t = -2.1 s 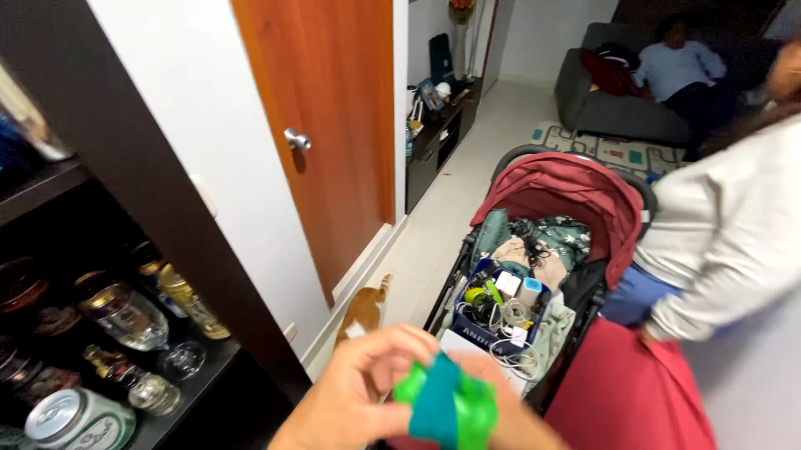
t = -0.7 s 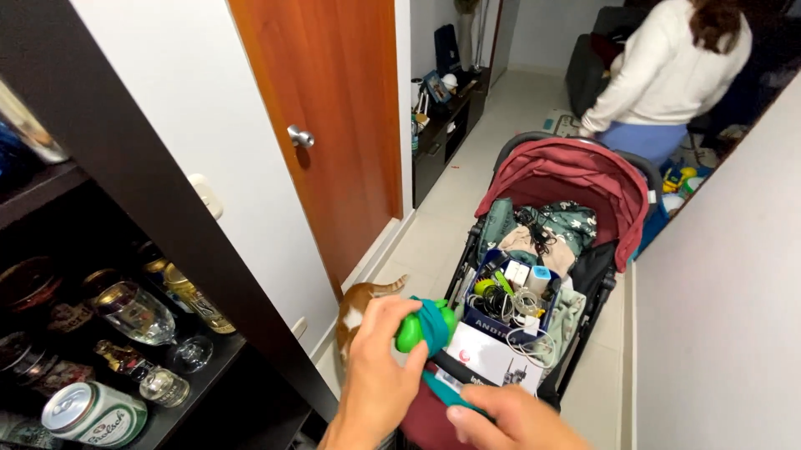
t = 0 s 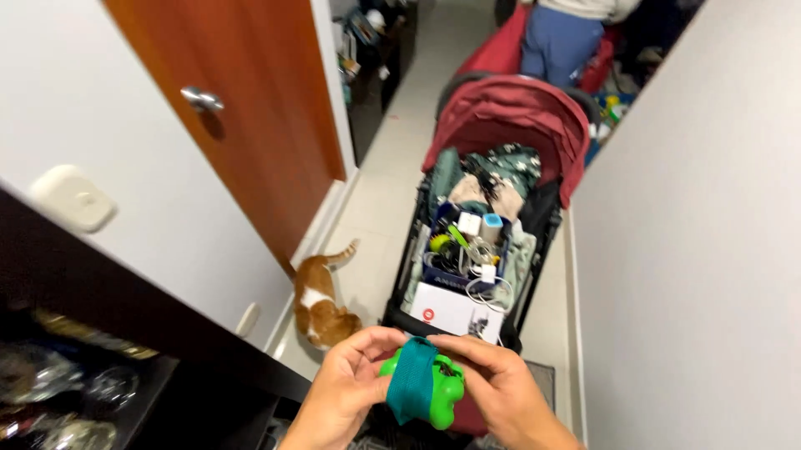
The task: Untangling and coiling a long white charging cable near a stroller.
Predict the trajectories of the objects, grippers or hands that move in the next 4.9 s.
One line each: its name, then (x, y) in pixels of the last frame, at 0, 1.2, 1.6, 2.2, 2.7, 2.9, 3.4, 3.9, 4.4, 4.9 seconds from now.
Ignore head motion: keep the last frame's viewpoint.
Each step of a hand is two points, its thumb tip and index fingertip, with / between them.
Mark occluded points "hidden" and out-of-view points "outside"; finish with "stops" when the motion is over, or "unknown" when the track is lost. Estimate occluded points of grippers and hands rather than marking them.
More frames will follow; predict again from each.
green bag dispenser with teal strap: (422, 382) (499, 232) (503, 213) stops
coiled black cable: (448, 256) (448, 256) (448, 256) (448, 256) (448, 256) (448, 256) (444, 261) (444, 267) stops
lime green ribbed object: (458, 236) (458, 236) (458, 236) (458, 236) (436, 237) (441, 242) (455, 257) stops
right hand: (453, 364)/(436, 341) (497, 236)/(505, 229) (471, 227)/(468, 208) (472, 238)/(472, 220) (436, 235)/(437, 225) (445, 236)/(447, 233) (477, 262)/(478, 259) (473, 280)/(475, 278) (460, 274)/(457, 264) (459, 274)/(454, 266)

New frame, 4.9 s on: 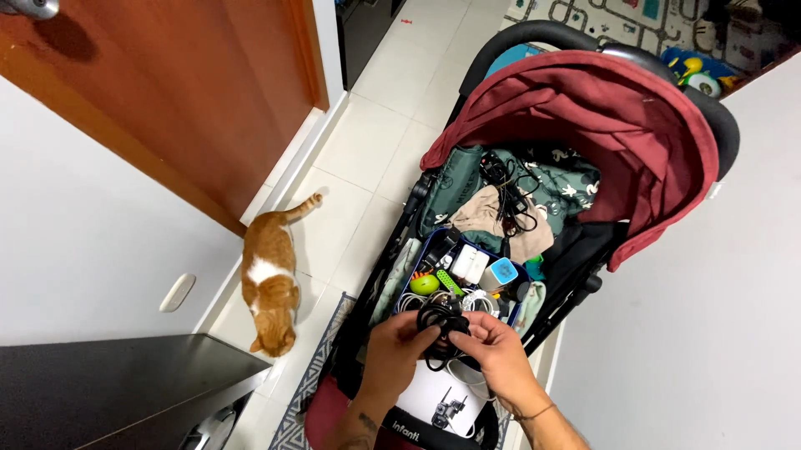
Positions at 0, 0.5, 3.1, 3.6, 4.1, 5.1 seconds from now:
coiled black cable: (441, 329) (371, 340) hidden hidden hidden hidden
long white charging cable: (479, 304) (481, 306) hidden hidden outside (608, 397)
white charger with short cord: (478, 323) (478, 323) (478, 323) (475, 329) (482, 322) (462, 319)
left hand: (435, 332)/(433, 313) (372, 329)/(369, 321) (458, 322)/(446, 296) (452, 304)/(448, 305) (470, 263)/(472, 267) (450, 290)/(431, 266)

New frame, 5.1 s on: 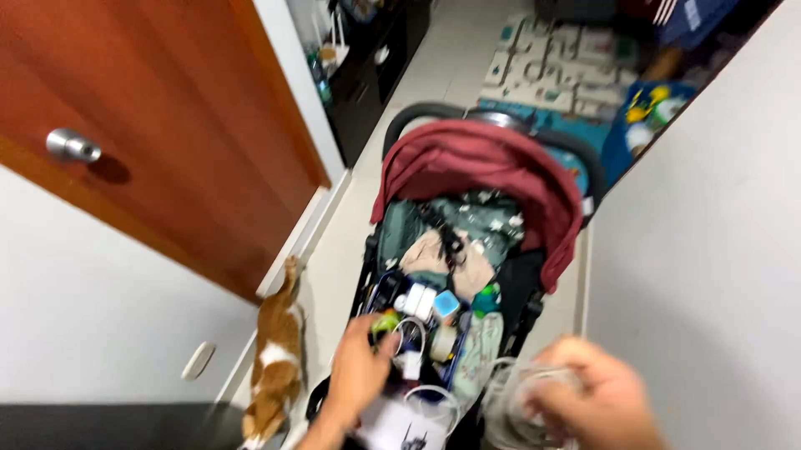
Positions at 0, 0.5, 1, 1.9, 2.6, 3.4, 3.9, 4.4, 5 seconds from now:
long white charging cable: (526, 402) (451, 427) outside outside outside outside outside outside outside
white charger with short cord: (411, 359) hidden hidden outside stops
left hand: (396, 335)/(380, 317) (429, 421)/(431, 412) outside outside outside outside outside outside outside/(260, 449)
right hand: (537, 389)/(543, 377) (476, 430)/(473, 402) outside outside outside outside outside outside outside

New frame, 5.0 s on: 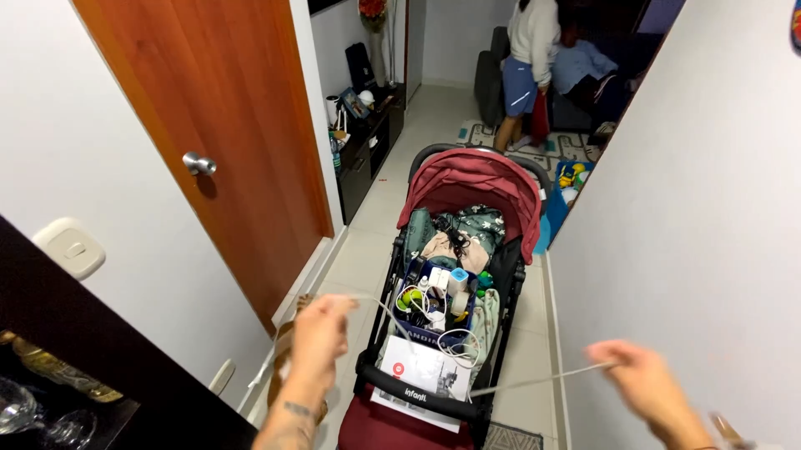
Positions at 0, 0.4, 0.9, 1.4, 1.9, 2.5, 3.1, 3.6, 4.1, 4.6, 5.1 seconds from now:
long white charging cable: (482, 389) (469, 387) (448, 364) (449, 352) (440, 353) (430, 354) (431, 367) (441, 373) (437, 383) (449, 406) (429, 363)
left hand: (352, 304)/(355, 304) (487, 391)/(494, 388) (442, 375)/(443, 377) (420, 357)/(423, 372) (471, 382)/(484, 384) (432, 340)/(459, 336) (416, 365)/(431, 348) (420, 368)/(442, 379) (426, 373)/(449, 392) (439, 399)/(449, 427) (423, 349)/(413, 337)
right hand: (600, 358)/(593, 356) (478, 412)/(467, 366) (473, 376)/(457, 360) (473, 356)/(463, 335) (447, 382)/(441, 355) (433, 402)/(426, 383) (462, 381)/(457, 396) (470, 347)/(462, 356) (473, 329)/(467, 338) (459, 369)/(460, 363) (445, 356)/(444, 368)

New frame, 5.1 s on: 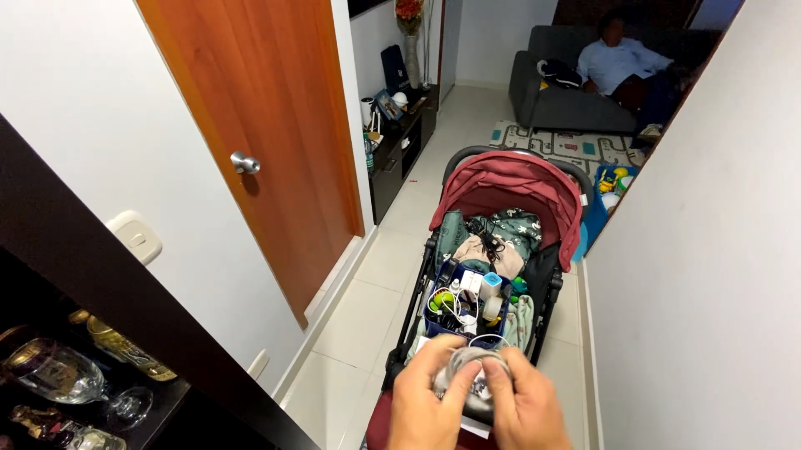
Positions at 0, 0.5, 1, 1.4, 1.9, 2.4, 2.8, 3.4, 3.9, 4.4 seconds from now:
long white charging cable: (473, 373) (448, 364) (467, 380) (482, 387) (445, 371) (456, 371) (475, 384) (467, 387) (501, 394) (461, 372)
left hand: (469, 359)/(458, 346) (438, 347)/(448, 353) (455, 365)/(460, 351) (465, 363)/(466, 345) (441, 348)/(442, 375) (446, 334)/(444, 374) (463, 342)/(466, 373) (470, 351)/(457, 369) (499, 389)/(476, 385) (467, 366)/(464, 350)
right hand: (489, 365)/(487, 377) (483, 382)/(471, 385) (492, 344)/(479, 348) (507, 381)/(493, 403) (493, 376)/(483, 351) (502, 343)/(488, 345) (514, 346)/(508, 341) (485, 396)/(468, 388) (496, 426)/(494, 423) (465, 381)/(481, 354)

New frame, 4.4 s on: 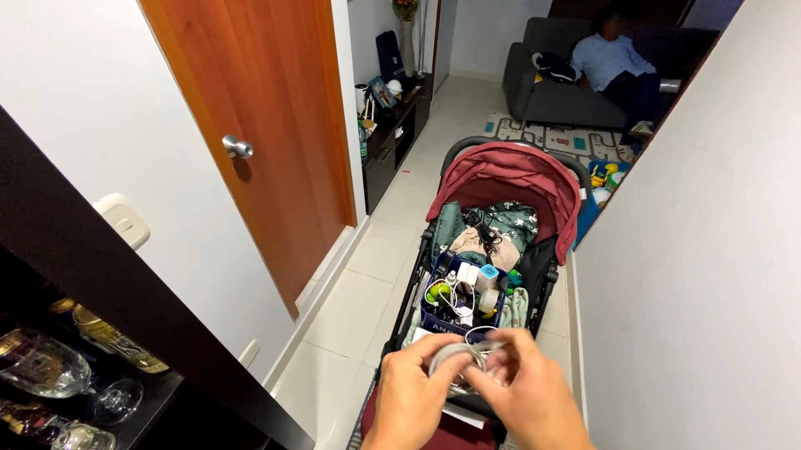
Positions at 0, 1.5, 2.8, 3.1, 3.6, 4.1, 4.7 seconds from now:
long white charging cable: (461, 366) (441, 362) (465, 382) (473, 386) (457, 372) (488, 359) (503, 332)
left hand: (468, 361)/(465, 344) (451, 358)/(442, 324) (462, 362)/(462, 366) (468, 375)/(460, 373) (455, 386)/(444, 374) (482, 350)/(481, 334) (499, 321)/(496, 316)
right hand: (464, 375)/(480, 348) (487, 389)/(487, 379) (496, 389)/(480, 379) (483, 391)/(478, 380) (463, 389)/(456, 357) (500, 358)/(489, 328) (509, 330)/(501, 334)

